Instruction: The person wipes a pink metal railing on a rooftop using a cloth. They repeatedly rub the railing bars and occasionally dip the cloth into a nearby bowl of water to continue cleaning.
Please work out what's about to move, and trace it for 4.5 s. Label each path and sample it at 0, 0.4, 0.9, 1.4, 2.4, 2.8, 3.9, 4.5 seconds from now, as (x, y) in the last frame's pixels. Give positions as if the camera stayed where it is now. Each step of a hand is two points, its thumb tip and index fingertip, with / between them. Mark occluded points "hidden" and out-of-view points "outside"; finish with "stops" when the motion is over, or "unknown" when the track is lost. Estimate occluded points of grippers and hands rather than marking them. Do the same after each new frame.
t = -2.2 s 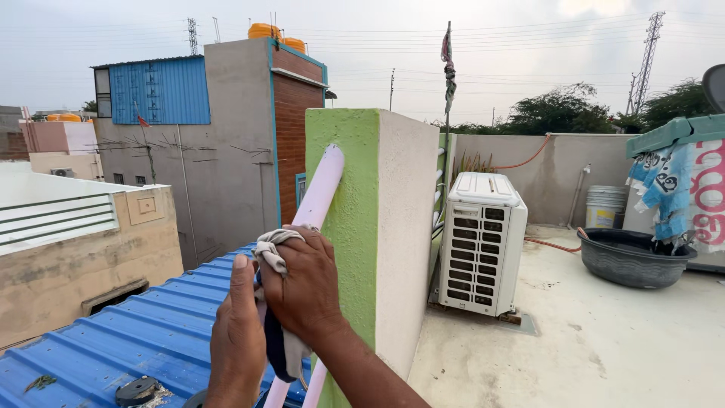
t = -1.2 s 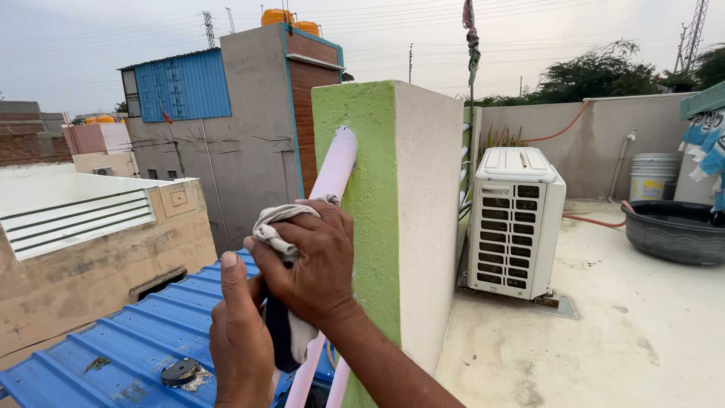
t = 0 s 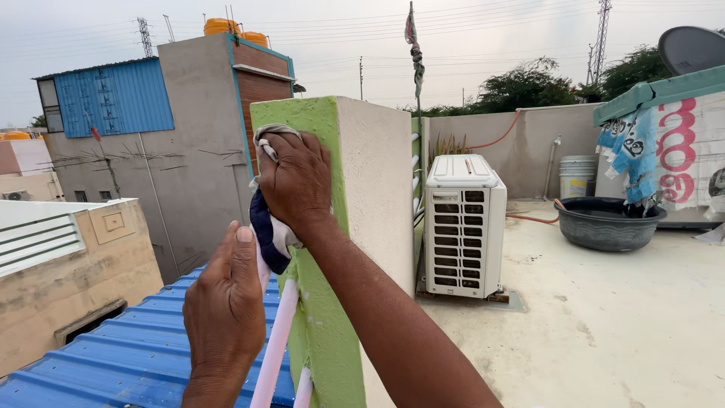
grey and navy cloth: (272, 195) (270, 222) (259, 189) (238, 215) (209, 278) (240, 250) (230, 294) (242, 284)
left hand: (240, 227)/(236, 229) (239, 184)/(257, 235) (208, 196)/(213, 199) (192, 205)/(174, 195) (124, 245)/(184, 223) (179, 261)/(198, 250) (157, 262)/(187, 241) (157, 255)/(200, 237)
right hand: (264, 156)/(263, 144) (248, 192)/(243, 172) (226, 214)/(236, 183) (193, 233)/(208, 235) (202, 284)/(210, 287) (213, 273)/(219, 241) (208, 313)/(205, 292) (234, 301)/(271, 262)

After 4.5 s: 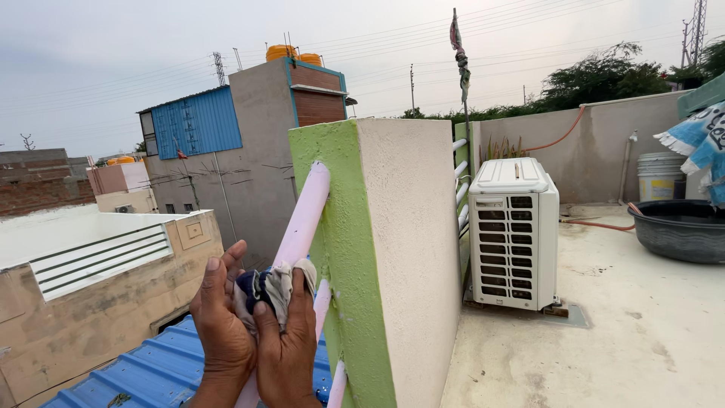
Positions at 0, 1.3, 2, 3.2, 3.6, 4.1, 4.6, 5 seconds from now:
grey and navy cloth: (272, 290) (293, 243) (294, 251) (256, 319) (310, 180) (267, 225) (279, 182) (263, 247)
left hand: (203, 263)/(239, 249) (220, 323)/(233, 314) (196, 358)/(206, 337) (270, 334)/(274, 319) (308, 198)/(294, 168) (271, 248)/(286, 255) (228, 226)/(263, 211) (273, 284)/(280, 278)
right hand: (265, 305)/(298, 271) (287, 245)/(323, 223) (273, 269)/(310, 233) (299, 241)/(302, 237) (279, 204)/(309, 195) (259, 235)/(312, 206) (211, 269)/(244, 204) (225, 261)/(279, 204)

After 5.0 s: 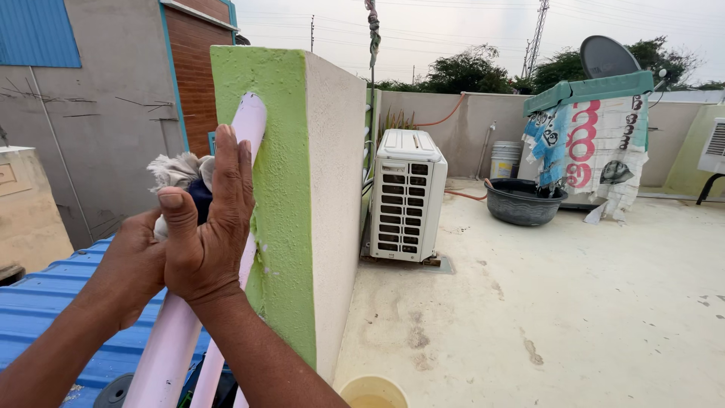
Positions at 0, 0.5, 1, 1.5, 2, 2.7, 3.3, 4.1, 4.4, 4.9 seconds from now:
grey and navy cloth: (187, 187) (188, 197) (266, 120) (239, 183) (275, 146) (242, 224) (179, 258) (232, 161) (148, 326) (172, 289)
left hand: (202, 232)/(208, 226) (202, 236)/(204, 238) (255, 148)/(236, 104) (240, 212)/(223, 161) (259, 164)/(215, 80) (227, 245)/(212, 197) (190, 371)/(70, 298) (68, 372)/(72, 337) (34, 364)/(70, 316) (106, 352)/(101, 305)
right hand: (173, 193)/(229, 132) (206, 191)/(254, 146) (240, 212)/(254, 180) (280, 213)/(267, 188) (229, 204)/(246, 163) (243, 268)/(261, 216) (144, 258)/(177, 209) (221, 159)/(241, 123) (153, 342)/(183, 292) (176, 294)/(234, 240)

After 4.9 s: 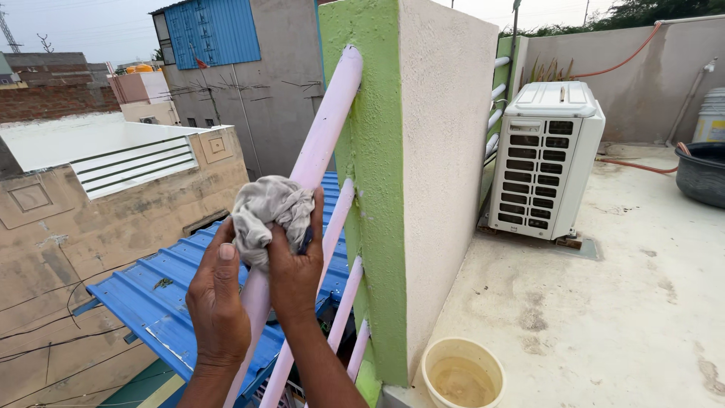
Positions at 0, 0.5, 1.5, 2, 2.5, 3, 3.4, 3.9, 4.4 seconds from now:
grey and navy cloth: (272, 215) (295, 198) (311, 196) (324, 159) (321, 194) (296, 205) (286, 206) (244, 322) (241, 331)
left hand: (226, 245)/(230, 220) (219, 254)/(227, 230) (277, 270)/(265, 230) (239, 255)/(245, 234) (235, 256)/(254, 244) (261, 261)/(260, 258) (238, 329)/(269, 357) (243, 364)/(210, 342) (244, 386)/(212, 376)
right hand: (272, 218)/(319, 184) (294, 199)/(343, 179) (303, 214)/(291, 209) (331, 171)/(307, 167) (314, 204)/(300, 191) (287, 229)/(287, 211) (293, 217)/(299, 174) (239, 340)/(243, 318) (245, 343)/(240, 315)

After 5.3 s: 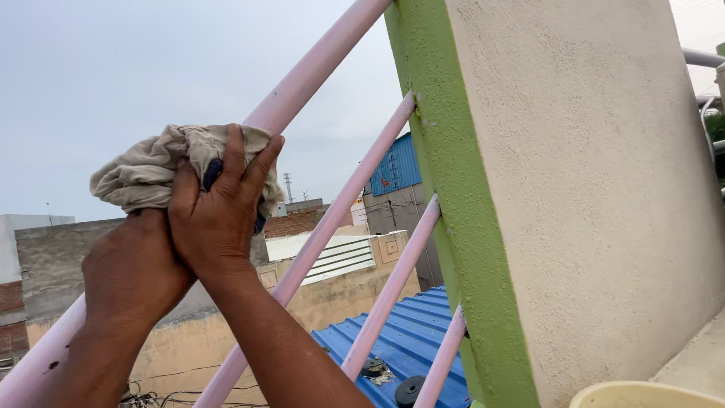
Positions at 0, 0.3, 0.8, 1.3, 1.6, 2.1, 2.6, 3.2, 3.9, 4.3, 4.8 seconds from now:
grey and navy cloth: (187, 168) (237, 125) (237, 106) (228, 128) (118, 256) (215, 151) (189, 152) (203, 160) (306, 221) (233, 344) (222, 373)
left hand: (202, 248)/(171, 233) (176, 254)/(155, 243) (134, 250)/(143, 295) (110, 252)/(130, 309) (87, 245)/(127, 286) (98, 255)/(123, 268) (107, 273)/(124, 280) (46, 263)/(64, 256) (144, 364)/(115, 322) (167, 361)/(216, 370) (181, 368)/(222, 376)
right hand: (186, 158)/(240, 117) (238, 131)/(281, 131) (233, 114)/(311, 82) (227, 125)/(234, 100) (112, 266)/(122, 241) (209, 152)/(221, 142) (194, 157)/(207, 103) (128, 190)/(157, 197) (300, 239)/(296, 222) (204, 372)/(214, 348) (221, 366)/(228, 335)

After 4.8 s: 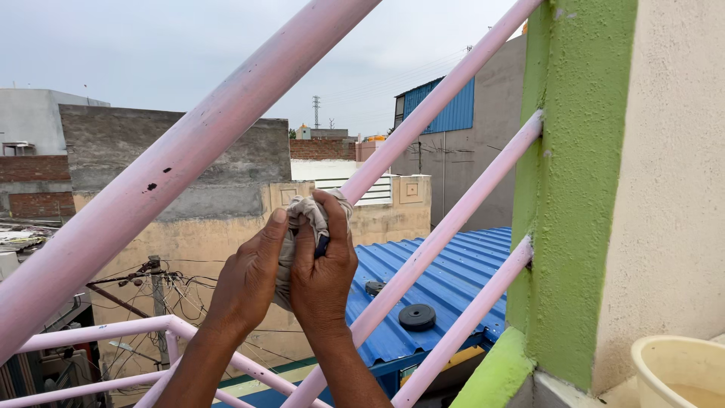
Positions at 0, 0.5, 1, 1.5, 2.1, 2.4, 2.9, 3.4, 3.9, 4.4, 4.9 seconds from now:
grey and navy cloth: (308, 232) (322, 227) (357, 199) (341, 182) (353, 54) (208, 80) outside outside outside (238, 100) (201, 133)
left hand: (274, 215)/(298, 240) (238, 226)/(278, 248) (234, 242)/(281, 273) (237, 242)/(272, 284) (190, 159)/(187, 127) (129, 68)/(192, 143) (150, 100)/(184, 174) (159, 102)/(184, 171) (113, 86)/(186, 154) (45, 114)/(176, 168) outside/(79, 248)
right hand: (309, 225)/(317, 199) (295, 217)/(301, 203) (328, 187)/(333, 174) (339, 174)/(334, 149) outside (159, 122)/(182, 52) outside outside outside (220, 126)/(260, 94) (175, 147)/(217, 113)

